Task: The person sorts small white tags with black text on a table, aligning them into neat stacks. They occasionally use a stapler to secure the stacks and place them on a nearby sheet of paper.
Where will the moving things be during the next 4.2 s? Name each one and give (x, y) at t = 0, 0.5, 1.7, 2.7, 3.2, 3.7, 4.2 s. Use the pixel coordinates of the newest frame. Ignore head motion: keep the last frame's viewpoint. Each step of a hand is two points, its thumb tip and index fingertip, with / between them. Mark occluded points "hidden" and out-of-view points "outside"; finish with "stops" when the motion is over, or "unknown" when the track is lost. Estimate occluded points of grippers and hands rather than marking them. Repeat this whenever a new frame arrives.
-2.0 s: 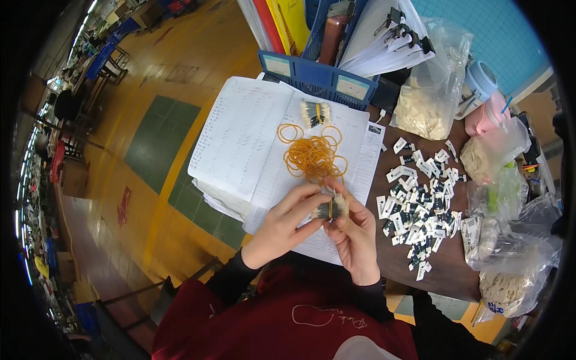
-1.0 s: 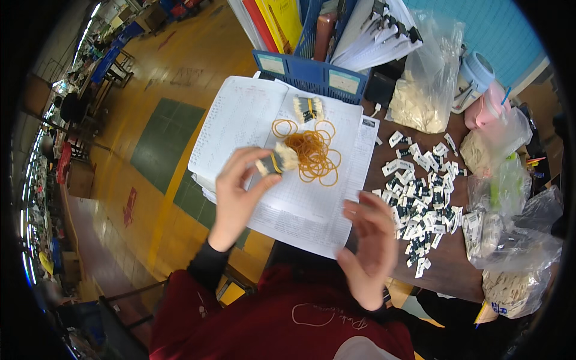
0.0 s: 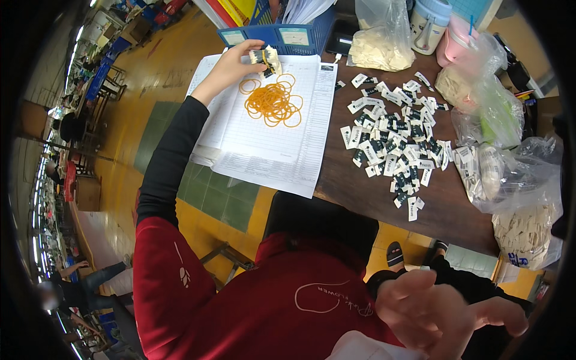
left hand: (265, 67)/(263, 43) (287, 113)/(289, 89) (372, 131)/(349, 105) (393, 167)/(379, 124) (379, 154)/(356, 115) (353, 136)/(334, 109) (384, 163)/(374, 127)

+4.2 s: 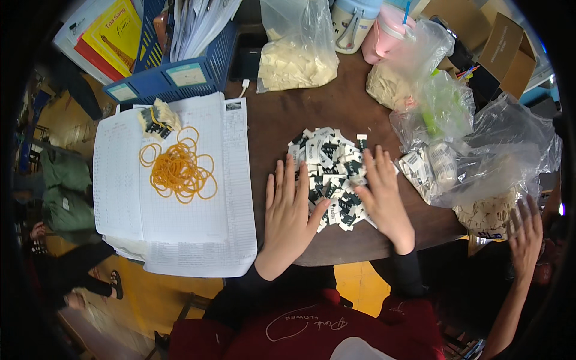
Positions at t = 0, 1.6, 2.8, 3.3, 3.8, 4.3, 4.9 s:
pile of loose white and black tags: (333, 178) (306, 181) stops
unbound stack of white tags: hidden (289, 189) (303, 204) (296, 198) (285, 193) (290, 194) (294, 201)
left hand: (326, 200)/(304, 162) (298, 199)/(299, 179) (309, 203)/(327, 192) (286, 189)/(309, 192) (279, 185)/(298, 187) (276, 186)/(304, 173) (285, 186)/(310, 179)
right hand: (354, 185)/(367, 150) (298, 225)/(295, 191) (310, 223)/(285, 185) (332, 168)/(334, 148) (310, 154)/(321, 146) (310, 202)/(310, 196) (309, 220)/(280, 180)

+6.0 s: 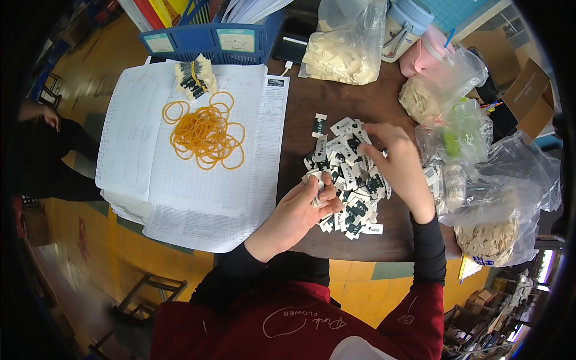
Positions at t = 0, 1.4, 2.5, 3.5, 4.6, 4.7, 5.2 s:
unbound stack of white tags: (316, 187) (321, 190) (326, 197) (317, 187) (318, 186) (322, 192) (317, 184)
left hand: (307, 172)/(331, 184) (315, 175)/(338, 177) (329, 187)/(345, 182) (314, 178)/(334, 179) (318, 181)/(337, 173) (324, 189)/(340, 180) (315, 180)/(337, 178)
right hand: (364, 149)/(368, 128) (343, 184)/(338, 171) (334, 216)/(318, 167) (361, 145)/(370, 138) (326, 197)/(329, 153) (331, 224)/(313, 178) (365, 134)/(367, 121)

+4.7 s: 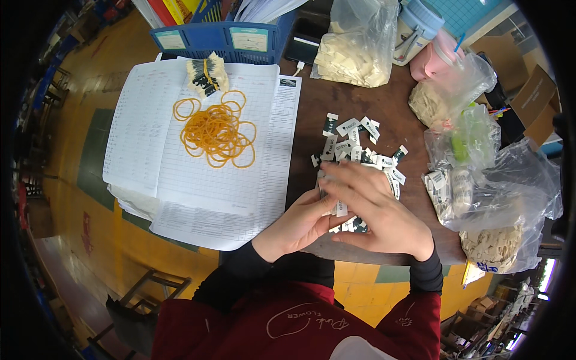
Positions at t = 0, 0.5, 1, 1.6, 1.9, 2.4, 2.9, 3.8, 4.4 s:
unbound stack of white tags: (331, 193) (327, 185) (323, 185) (329, 188) (324, 185) (335, 195) (342, 182) (335, 192) (330, 211)
left hand: (333, 190)/(349, 182) (325, 181)/(347, 180) (326, 180)/(343, 177) (332, 183)/(350, 180) (334, 190)/(344, 181) (343, 200)/(360, 191) (349, 191)/(359, 175) (352, 202)/(362, 202) (334, 196)/(351, 185)
right hand: (339, 225)/(324, 179) (375, 136)/(378, 123) (369, 149)/(375, 141) (348, 190)/(343, 179) (365, 190)/(367, 159) (357, 193)/(354, 184) (355, 194)/(354, 190) (346, 212)/(328, 186) (332, 226)/(308, 196)

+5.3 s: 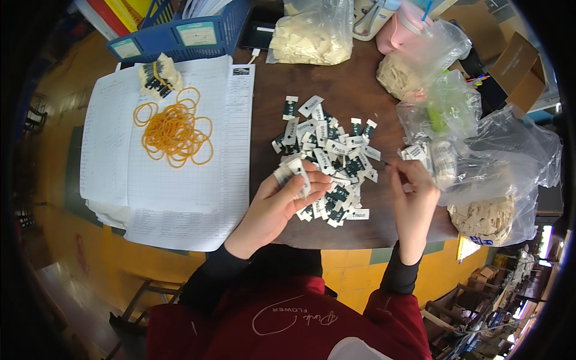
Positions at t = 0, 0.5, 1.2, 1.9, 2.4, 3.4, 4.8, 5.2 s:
unbound stack of white tags: (292, 175) (282, 171) (283, 173) (303, 181) (294, 178) (302, 189) (297, 179) (295, 178)
left hand: (298, 175)/(314, 168) (289, 170)/(304, 162) (289, 170)/(305, 163) (306, 181)/(325, 170) (299, 179)/(317, 167) (311, 183)/(327, 185) (296, 167)/(320, 167) (294, 166)/(317, 167)
right hand: (393, 173)/(393, 165) (339, 183)/(344, 166) (368, 165)/(369, 159) (331, 177)/(324, 157) (308, 177)/(313, 157) (316, 212)/(301, 170) (321, 200)/(320, 194) (322, 212)/(320, 210)

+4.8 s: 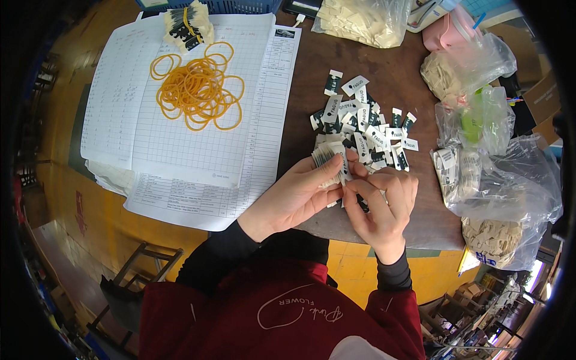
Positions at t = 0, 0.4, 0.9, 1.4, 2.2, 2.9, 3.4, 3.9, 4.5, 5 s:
unbound stack of white tags: (330, 162) (329, 160) (334, 165) (335, 180) (321, 157) (325, 155) (319, 152) (326, 155) stops
left hand: (333, 149)/(357, 153) (330, 148)/(353, 152) (340, 156)/(359, 154) (350, 184)/(363, 171) (323, 151)/(345, 147) (333, 153)/(349, 141) (321, 149)/(339, 143) (334, 157)/(352, 150) (336, 163)/(349, 146) (335, 164)/(350, 148)
right hand: (351, 189)/(354, 183) (350, 201)/(350, 200) (369, 184)/(374, 178) (339, 211)/(326, 166) (389, 144)/(391, 132) (351, 169)/(348, 153) (383, 185)/(390, 164) (389, 180)/(393, 173) (356, 172)/(362, 156) (341, 185)/(350, 171)

